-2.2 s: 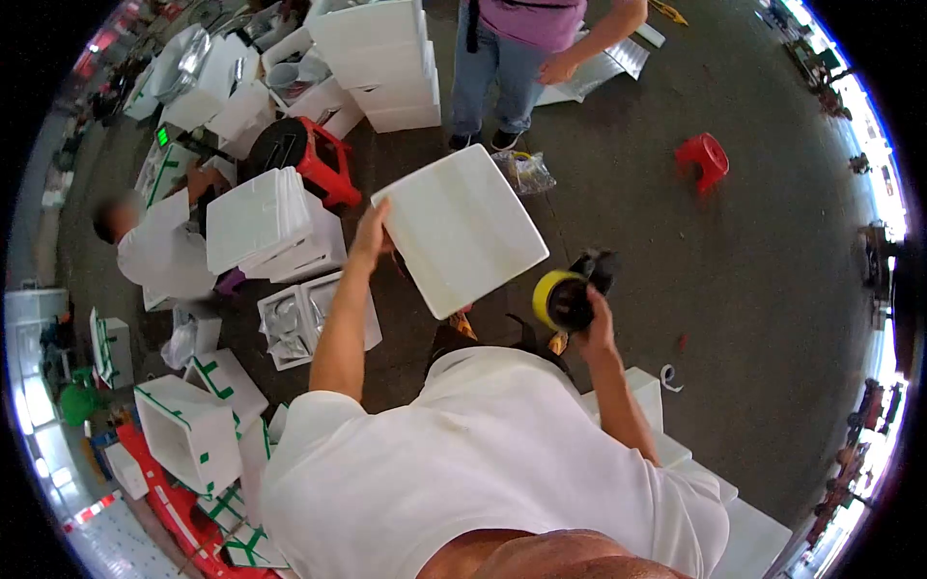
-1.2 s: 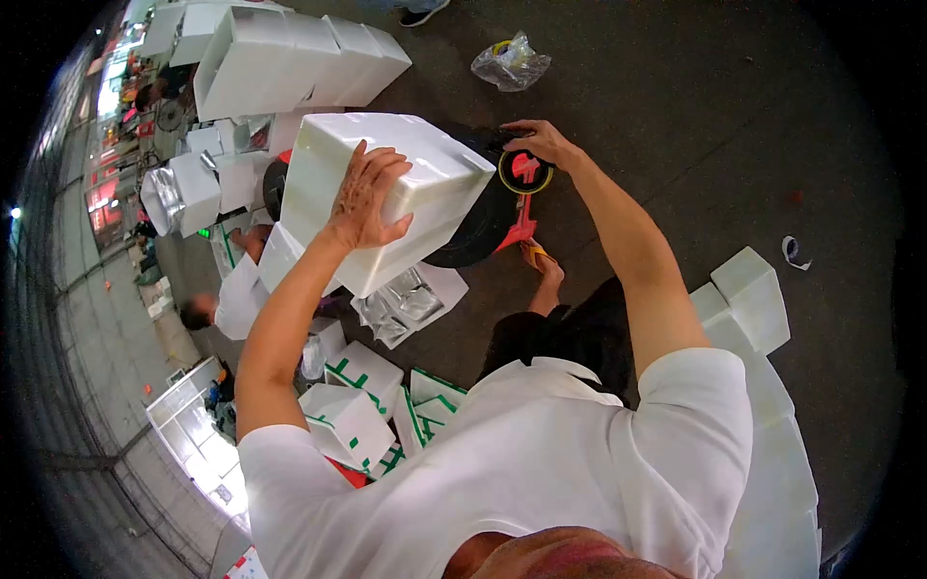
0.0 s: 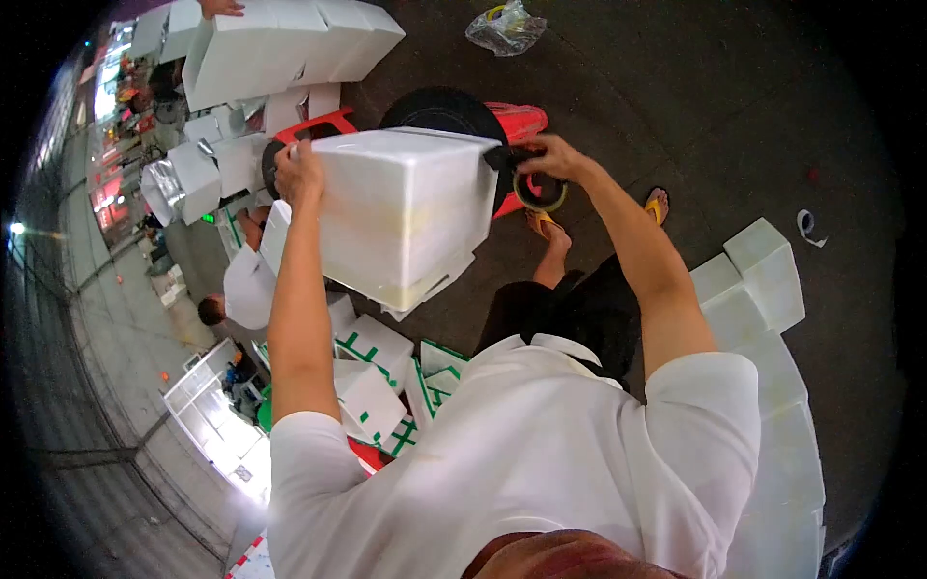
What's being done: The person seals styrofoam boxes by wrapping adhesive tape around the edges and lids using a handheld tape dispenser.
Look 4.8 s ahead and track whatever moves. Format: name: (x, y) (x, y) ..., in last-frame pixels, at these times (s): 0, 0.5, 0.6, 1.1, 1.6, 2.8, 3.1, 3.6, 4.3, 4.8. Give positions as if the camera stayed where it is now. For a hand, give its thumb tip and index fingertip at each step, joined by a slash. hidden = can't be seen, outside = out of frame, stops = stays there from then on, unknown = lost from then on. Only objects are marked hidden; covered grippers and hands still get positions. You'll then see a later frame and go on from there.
black tape dispenser with yellowish tape roll: (533, 181) (561, 176) (559, 169) (561, 158) (537, 165) (476, 134) (478, 114) (482, 184) (502, 234) (503, 171)
white taped styrofoam box: (398, 214) (416, 178) (421, 174) (424, 161) (418, 167) (374, 179) (337, 184) (345, 180) (382, 213) (372, 190)
left hand: (313, 140)/(295, 144) (395, 128)/(359, 94) (397, 120)/(360, 87) (500, 187)/(480, 142) (500, 144)/(472, 112) (281, 114)/(263, 132) (368, 160)/(336, 111) (342, 133)/(313, 114) (314, 131)/(299, 136) (439, 240)/(432, 198)
right hand: (520, 172)/(509, 146) (547, 161)/(535, 137) (546, 154)/(537, 130) (550, 145)/(540, 122) (530, 154)/(527, 131) (479, 126)/(508, 117) (472, 91)/(478, 78) (458, 172)/(447, 145) (491, 224)/(481, 192) (480, 158)/(470, 127)

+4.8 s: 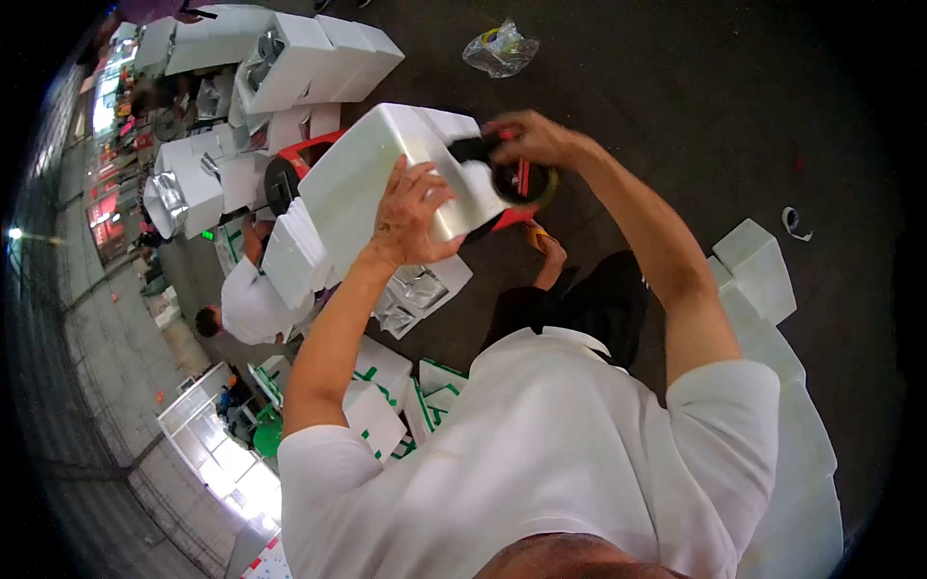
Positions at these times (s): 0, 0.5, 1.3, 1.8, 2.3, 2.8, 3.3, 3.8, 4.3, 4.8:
black tape dispenser with yellowish tape roll: (513, 172) (496, 255) (491, 170) (423, 227) (466, 166) (292, 149) (483, 159) (552, 173) (543, 140) (565, 191)
white taped styrofoam box: (398, 185) (388, 166) (373, 178) (371, 176) (350, 186) (312, 220) (374, 190) (410, 173) (418, 154) (424, 148)
left hand: (458, 232)/(453, 194) (354, 76)/(350, 81) (303, 96)/(302, 105) (302, 94)/(300, 104) (252, 145)/(252, 151) (256, 259)/(286, 225) (410, 254)/(395, 248) (475, 200)/(481, 165) (479, 197)/(485, 163) (439, 95)/(416, 84)
right hand: (493, 160)/(482, 134) (486, 241)/(484, 211) (512, 150)/(528, 146) (426, 214)/(456, 192) (462, 149)/(488, 134) (275, 132)/(283, 133) (486, 141)/(482, 150) (548, 153)/(551, 136) (530, 123)/(526, 111) (557, 179)/(545, 161)

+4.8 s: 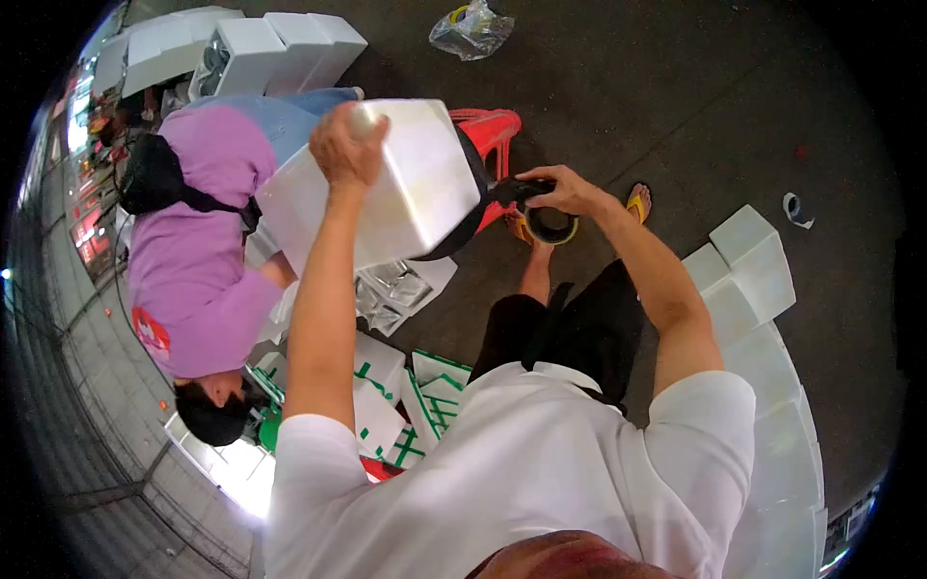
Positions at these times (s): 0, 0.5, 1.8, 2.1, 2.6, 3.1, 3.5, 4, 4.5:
black tape dispenser with yellowish tape roll: (542, 214) (491, 181) (524, 243) (526, 250) (490, 205) (519, 198) (444, 199) (486, 286) (485, 206)
white taped styrofoam box: (374, 185) (363, 210) (384, 217) (386, 207) (379, 212) (356, 228) (341, 231) (352, 238) (363, 260)
left hand: (385, 120)/(357, 108) (334, 135)/(306, 119) (357, 138)/(314, 118) (329, 127)/(288, 123) (321, 157)/(286, 159) (432, 232)/(393, 177) (338, 159)/(284, 153) (321, 173)/(280, 177) (418, 318)/(414, 260)
right hand: (532, 202)/(519, 178) (476, 179)/(466, 153) (511, 234)/(501, 207) (513, 261)/(501, 237) (505, 188)/(527, 178) (501, 205)/(482, 174) (428, 188)/(427, 152) (475, 276)/(458, 246) (462, 193)/(453, 159)

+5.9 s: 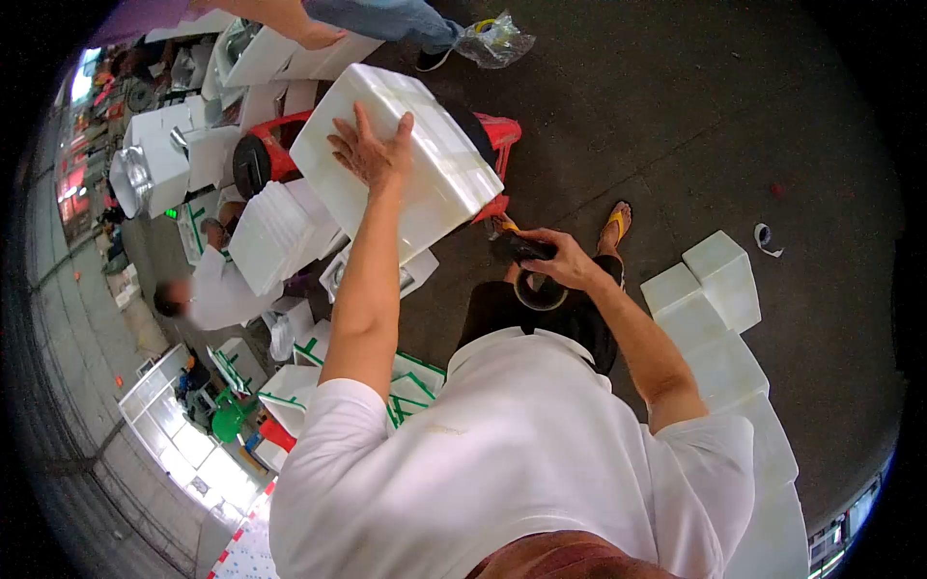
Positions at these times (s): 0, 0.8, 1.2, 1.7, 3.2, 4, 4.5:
black tape dispenser with yellowish tape roll: (535, 276) (497, 202) (443, 138) (717, 218) (814, 302) (694, 242) (440, 158)
white taped styrofoam box: (397, 162) (392, 184) (377, 181) (591, 232) (782, 306) hidden hidden
left hand: (416, 117)/(355, 103) (348, 117)/(319, 133) (284, 164)/(311, 163) (432, 140)/(459, 137) (745, 244)/(732, 238) (455, 361)/(459, 361) (431, 347)/(439, 344)
right hand: (523, 264)/(517, 231) (505, 187)/(531, 180) (444, 125)/(449, 118) (733, 217)/(717, 212) (818, 296)/(815, 303) (683, 244)/(685, 245) (426, 150)/(438, 147)

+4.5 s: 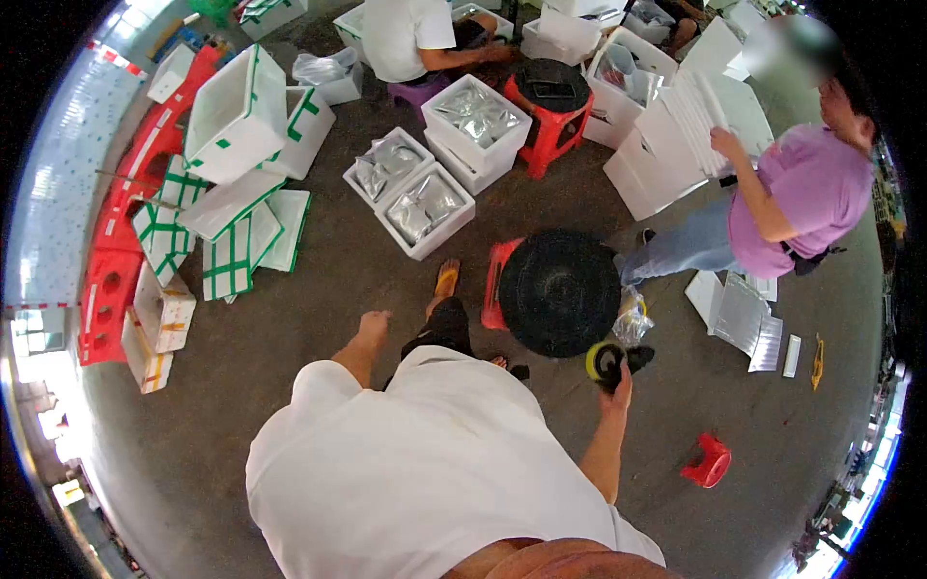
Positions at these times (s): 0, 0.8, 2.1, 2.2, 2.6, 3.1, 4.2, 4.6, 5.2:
black tape dispenser with yellowish tape roll: (613, 362) (488, 133) (571, 384) (565, 419) (580, 361) (579, 479) (570, 338) (573, 343) (568, 351)
white styrofoam box with foil liner: (477, 120) (477, 110) (587, 286) (587, 286) (587, 286) (587, 286) (591, 272) (596, 271) (607, 292)
white styrofoam lid: hidden hidden (617, 261) (622, 272) (614, 277) (634, 404) (591, 269) (595, 273) (603, 281)
left hand: (389, 311)/(390, 316) (441, 100)/(434, 99) (532, 235)/(539, 229) (523, 214)/(528, 217) (579, 216)/(576, 200) (582, 302)/(588, 298) (565, 224)/(562, 209) (572, 228)/(569, 203) (558, 338)/(610, 330)
right hand: (624, 360)/(616, 355) (498, 127)/(499, 135) (583, 393)/(578, 387) (576, 429)/(575, 418) (589, 371)/(590, 368) (587, 492)/(590, 482) (587, 340)/(586, 345) (590, 344)/(583, 348) (585, 360)/(583, 357)

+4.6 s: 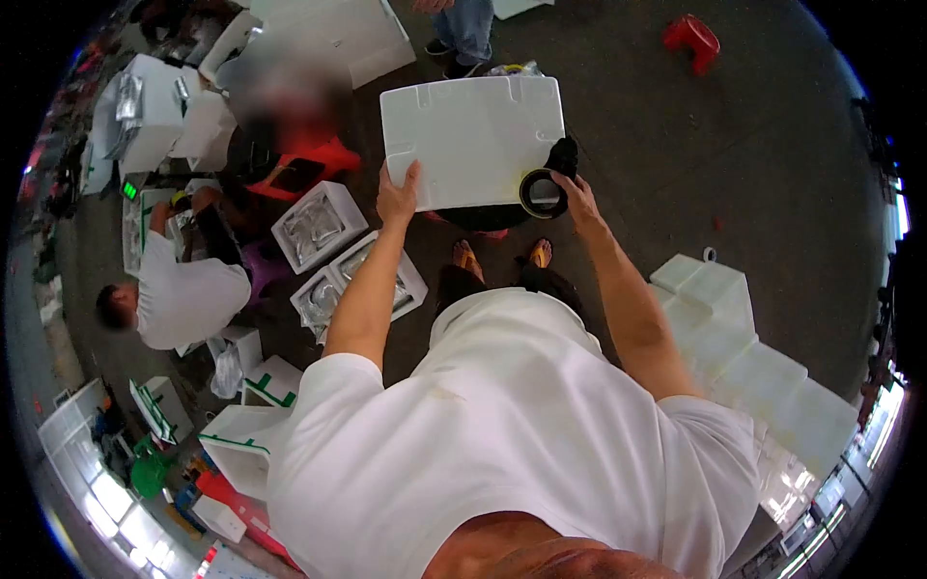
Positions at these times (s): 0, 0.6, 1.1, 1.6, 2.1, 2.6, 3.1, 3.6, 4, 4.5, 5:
black tape dispenser with yellowish tape roll: (547, 187) (554, 191) (597, 220) (595, 208) (609, 188) (565, 125) (620, 227) (629, 206) (588, 138) (600, 210) (600, 242)
white styrofoam box with foil liner: (472, 149) (500, 147) (549, 151) (548, 152) (545, 148) (546, 156) (552, 166) (566, 146) (546, 136) (533, 133) (538, 141)
white styrofoam lid: (472, 143) (485, 141) (520, 145) (518, 148) (517, 148) (519, 158) (516, 168) (533, 146) (517, 135) (501, 135) (502, 143)
left hand: (418, 167)/(388, 161) (539, 205)/(542, 147) (550, 201)/(576, 176) (555, 193)/(581, 166) (563, 184)/(578, 155) (564, 166)/(557, 133) (569, 124)/(540, 100) (588, 145)/(577, 114) (560, 143)/(552, 109) (559, 120)/(532, 95) (563, 118)/(537, 93)
right hand: (553, 172)/(555, 173) (569, 178)/(564, 174) (619, 209)/(605, 202) (609, 192)/(600, 182) (608, 177)/(597, 161) (566, 110)/(560, 97) (619, 213)/(612, 193) (624, 192)/(616, 174) (594, 127)/(591, 116) (600, 198)/(594, 180) (596, 223)/(589, 202)

